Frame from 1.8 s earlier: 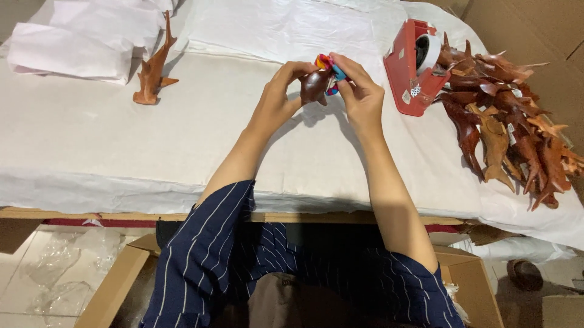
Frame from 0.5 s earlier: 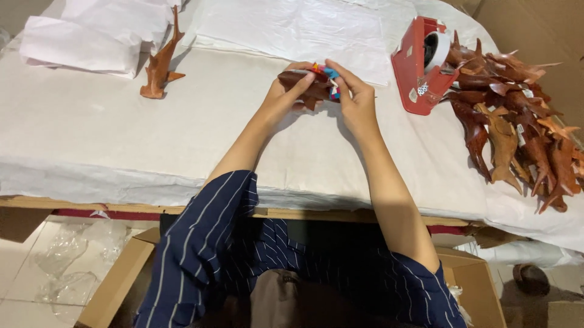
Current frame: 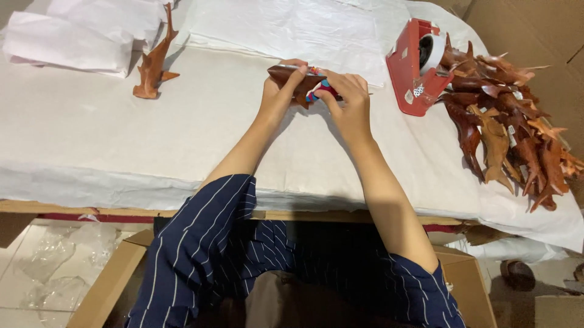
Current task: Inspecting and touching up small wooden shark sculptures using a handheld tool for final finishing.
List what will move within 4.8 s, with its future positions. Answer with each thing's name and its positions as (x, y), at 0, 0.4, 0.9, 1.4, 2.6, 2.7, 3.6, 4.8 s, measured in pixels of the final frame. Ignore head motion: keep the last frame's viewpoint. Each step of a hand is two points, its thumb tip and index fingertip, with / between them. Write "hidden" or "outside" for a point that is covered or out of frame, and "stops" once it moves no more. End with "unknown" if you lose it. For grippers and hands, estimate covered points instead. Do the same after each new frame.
carved wooden shark: (305, 82) (279, 72) (279, 70) (282, 70) (299, 64) (296, 62) (311, 75) (312, 71)
small multicolored cloth: (321, 87) (325, 88) (332, 78) (343, 79) (385, 57) (384, 57) (329, 84) (371, 75)
left hand: (305, 67)/(306, 66) (267, 53)/(271, 56) (267, 53)/(269, 56) (270, 56)/(276, 49) (274, 50)/(289, 56) (269, 49)/(283, 53) (302, 65)/(302, 58) (292, 57)/(295, 55)
right hand: (314, 89)/(318, 72) (332, 88)/(322, 83) (340, 79)/(334, 62) (351, 83)/(339, 74) (399, 62)/(393, 49) (396, 63)/(393, 49) (335, 85)/(325, 71) (374, 68)/(365, 66)

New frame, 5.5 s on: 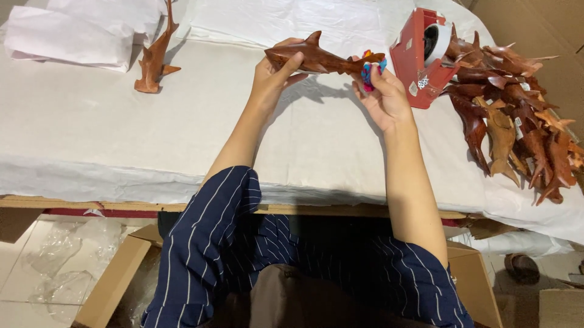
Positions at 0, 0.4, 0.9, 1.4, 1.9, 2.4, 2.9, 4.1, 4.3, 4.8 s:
carved wooden shark: (318, 59) (314, 58) (316, 59) (320, 58) (324, 63) (318, 72) (302, 63) (289, 47) (309, 67) (318, 75)
small multicolored cloth: (371, 70) (367, 72) (370, 76) (379, 74) (410, 67) (355, 72) (377, 71) (362, 62) (361, 60) (337, 74)
left hand: (301, 55)/(302, 42) (297, 51)/(296, 40) (299, 53)/(299, 41) (297, 50)/(302, 43) (306, 59)/(307, 53) (303, 56)/(304, 63) (284, 50)/(286, 60) (265, 46)/(275, 48) (291, 57)/(301, 60) (302, 69)/(310, 60)
right hand: (371, 67)/(365, 61) (369, 67)/(365, 69) (369, 70)/(365, 70) (373, 60)/(374, 69) (418, 54)/(405, 57) (344, 70)/(347, 46) (384, 75)/(379, 52) (361, 61)/(364, 52) (361, 61)/(363, 52) (333, 78)/(331, 63)

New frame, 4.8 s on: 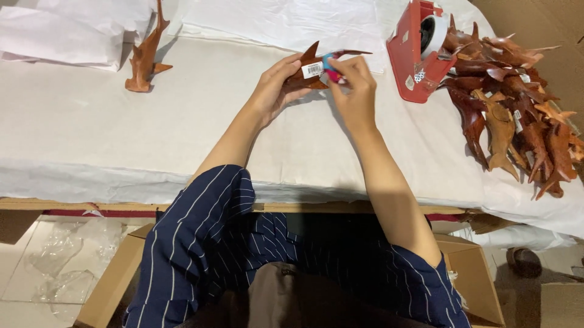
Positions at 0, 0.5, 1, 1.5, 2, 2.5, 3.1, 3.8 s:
carved wooden shark: (314, 70) (318, 66) (319, 73) (310, 64) (310, 59) (315, 59) (312, 56) (325, 68)
small multicolored cloth: (333, 69) (339, 60) (337, 63) (304, 87) (324, 71) (334, 71) (336, 76) (348, 61)
left hand: (298, 64)/(306, 56) (302, 62)/(311, 51) (301, 60)/(316, 58) (288, 50)/(314, 56) (287, 48)/(301, 48) (300, 56)/(305, 55) (296, 55)/(300, 53) (313, 67)/(328, 78)
right hand: (328, 73)/(327, 58) (337, 64)/(337, 51) (336, 64)/(334, 55) (303, 91)/(298, 74) (322, 79)/(319, 61) (332, 74)/(325, 62) (345, 83)/(331, 74) (346, 65)/(345, 45)

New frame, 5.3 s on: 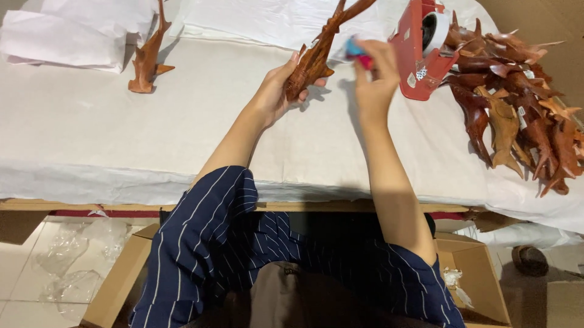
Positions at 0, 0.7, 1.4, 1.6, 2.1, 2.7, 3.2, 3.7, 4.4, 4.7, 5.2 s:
carved wooden shark: (317, 56) (331, 71) (298, 40) (297, 38) (308, 50) (324, 60) (303, 50) (290, 44) (309, 62) (316, 65) (314, 64)
small multicolored cloth: (359, 54) (357, 55) (304, 89) (304, 86) (332, 66) (346, 67) (323, 75) (295, 105) (328, 68) (355, 60) (338, 71)
left hand: (297, 52)/(322, 64) (317, 72)/(334, 83) (281, 44)/(300, 49) (282, 45)/(301, 49) (297, 56)/(307, 56) (310, 69)/(321, 62) (298, 60)/(298, 52) (285, 53)/(278, 50) (312, 72)/(297, 56) (314, 76)/(303, 56) (319, 83)/(307, 51)
right hand: (353, 59)/(355, 42) (356, 59)/(354, 41) (297, 93)/(295, 79) (307, 89)/(297, 78) (329, 68)/(327, 53) (348, 67)/(342, 53) (316, 77)/(316, 62) (288, 112)/(283, 102) (326, 68)/(325, 55) (350, 59)/(353, 47) (328, 70)/(331, 55)

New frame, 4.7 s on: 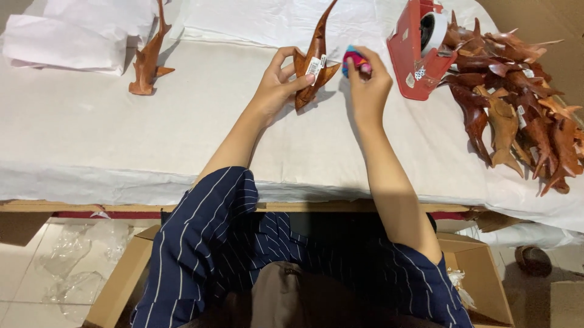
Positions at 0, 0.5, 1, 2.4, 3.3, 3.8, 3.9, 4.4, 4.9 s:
carved wooden shark: (315, 66) (313, 64) (316, 61) (310, 70) (305, 54) (327, 71) (324, 70) (319, 60) (327, 74)
small multicolored cloth: (354, 61) (337, 72) (349, 72) (334, 81) (351, 63) (341, 66) (340, 69) (359, 73) (354, 71)
left hand: (314, 77)/(302, 57) (318, 84)/(306, 52) (318, 77)/(310, 48) (308, 69)/(309, 60) (308, 73)/(295, 44) (312, 94)/(325, 65) (309, 93)/(323, 63) (319, 83)/(308, 47) (320, 96)/(319, 61)
right hand: (350, 60)/(352, 48) (327, 71)/(330, 56) (338, 62)/(339, 56) (316, 90)/(323, 77) (348, 62)/(352, 48) (339, 70)/(335, 54) (335, 68)/(335, 55) (370, 50)/(351, 56) (335, 70)/(332, 68)

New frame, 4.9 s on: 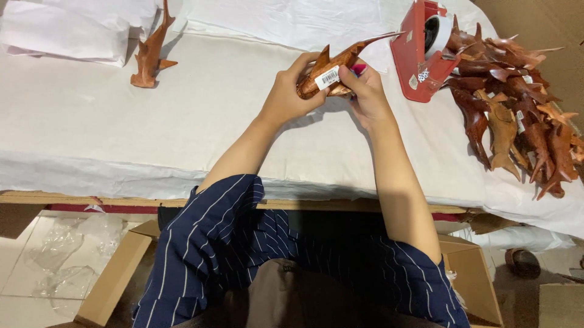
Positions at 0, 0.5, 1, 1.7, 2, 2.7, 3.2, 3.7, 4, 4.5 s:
carved wooden shark: (332, 71) (332, 70) (319, 57) (296, 45) (267, 40) (271, 40) (297, 47) (305, 48) (300, 46) (296, 52)
small multicolored cloth: (359, 69) (355, 77) (376, 65) (316, 77) (317, 75) (314, 88) (333, 73) (340, 60) (335, 67) (344, 73)
left hand: (325, 93)/(325, 57) (329, 76)/(331, 63) (306, 70)/(313, 50) (304, 56)/(289, 36) (285, 47)/(266, 36) (284, 44)/(268, 29) (314, 65)/(291, 27) (306, 57)/(291, 33) (297, 48)/(301, 36) (280, 37)/(301, 36)
right hand: (340, 67)/(336, 66) (343, 61)/(341, 70) (371, 62)/(381, 41) (323, 81)/(314, 65) (321, 78)/(315, 68) (313, 88)/(309, 79) (334, 70)/(326, 67) (334, 69)/(336, 50) (320, 80)/(329, 48) (321, 78)/(332, 60)

